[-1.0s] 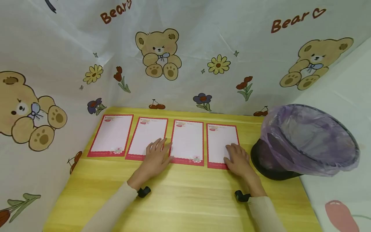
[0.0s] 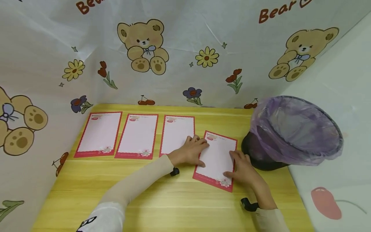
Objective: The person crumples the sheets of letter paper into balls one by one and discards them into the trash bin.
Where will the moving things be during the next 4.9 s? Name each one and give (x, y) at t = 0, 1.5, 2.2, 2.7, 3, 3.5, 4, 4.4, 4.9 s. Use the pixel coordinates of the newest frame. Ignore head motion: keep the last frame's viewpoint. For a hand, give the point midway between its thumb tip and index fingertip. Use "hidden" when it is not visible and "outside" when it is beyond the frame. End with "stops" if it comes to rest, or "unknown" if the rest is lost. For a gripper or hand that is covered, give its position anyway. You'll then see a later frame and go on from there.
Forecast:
red-bordered letter paper sheet: (216, 160) (204, 153) (196, 160) (195, 164) (195, 159) (196, 161) (198, 159) (196, 159) (194, 157)
left hand: (210, 156) (195, 142) (189, 146) (195, 154) (194, 149) (196, 152) (196, 154) (197, 159) (191, 152)
right hand: (228, 163) (224, 146) (217, 151) (201, 155) (205, 147) (201, 159) (200, 159) (198, 160) (198, 157)

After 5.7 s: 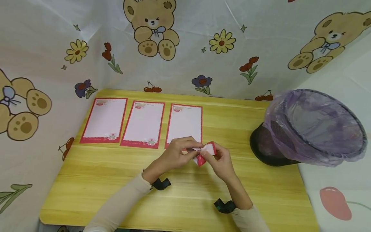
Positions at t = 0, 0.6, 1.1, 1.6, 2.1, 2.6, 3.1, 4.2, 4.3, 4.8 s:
red-bordered letter paper sheet: (202, 153) (200, 150) (199, 151) (199, 154) (199, 153) (201, 149) (199, 156) (197, 147) stops
left hand: (205, 150) (206, 154) (203, 155) (202, 154) (202, 153) (195, 144) (199, 154) (199, 147) stops

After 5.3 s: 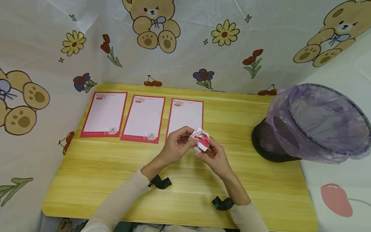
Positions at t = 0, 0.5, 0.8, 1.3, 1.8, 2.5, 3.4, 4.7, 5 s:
red-bordered letter paper sheet: (201, 140) (200, 141) (202, 140) (199, 140) (197, 147) (201, 148) (196, 151) (201, 150) (200, 152)
left hand: (200, 138) (201, 141) (203, 139) (200, 139) (200, 144) (204, 147) (199, 158) (201, 154) (198, 155)
right hand: (200, 145) (203, 144) (208, 147) (204, 146) (206, 151) (206, 149) (202, 156) (203, 153) (206, 155)

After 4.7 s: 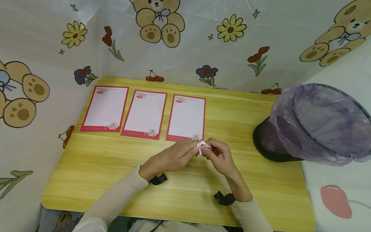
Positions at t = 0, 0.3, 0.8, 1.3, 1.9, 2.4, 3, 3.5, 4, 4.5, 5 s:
red-bordered letter paper sheet: (202, 148) (202, 150) (202, 160) (199, 147) (200, 145) (201, 143) (203, 143) (207, 140) (250, 126) (299, 112) (324, 104)
left hand: (203, 152) (200, 153) (198, 168) (199, 154) (197, 150) (198, 149) (199, 148) (203, 144) (246, 130) (293, 117) (318, 109)
right hand: (205, 151) (208, 153) (204, 162) (202, 151) (206, 148) (210, 146) (350, 141) outside outside stops

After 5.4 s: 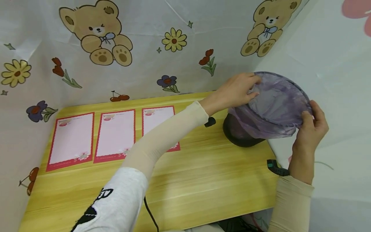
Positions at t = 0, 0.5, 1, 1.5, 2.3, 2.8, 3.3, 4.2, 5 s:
red-bordered letter paper sheet: (158, 120) (158, 120) (158, 120) (158, 120) (155, 129) (156, 133) (158, 140) hidden (161, 152)
left hand: (263, 89) (227, 95) (178, 123) (151, 130) (152, 129) (154, 133) (155, 135) unknown
right hand: (312, 106) (315, 108) (228, 122) (177, 129) (174, 126) (180, 130) (188, 130) unknown

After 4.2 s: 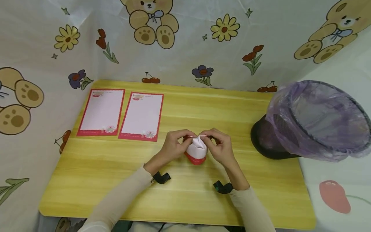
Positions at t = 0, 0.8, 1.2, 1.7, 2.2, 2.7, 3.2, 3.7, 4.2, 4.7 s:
red-bordered letter paper sheet: hidden (198, 150) (198, 152) (197, 145) (196, 145) (198, 147) (193, 141) (194, 143) (195, 142) (198, 148)

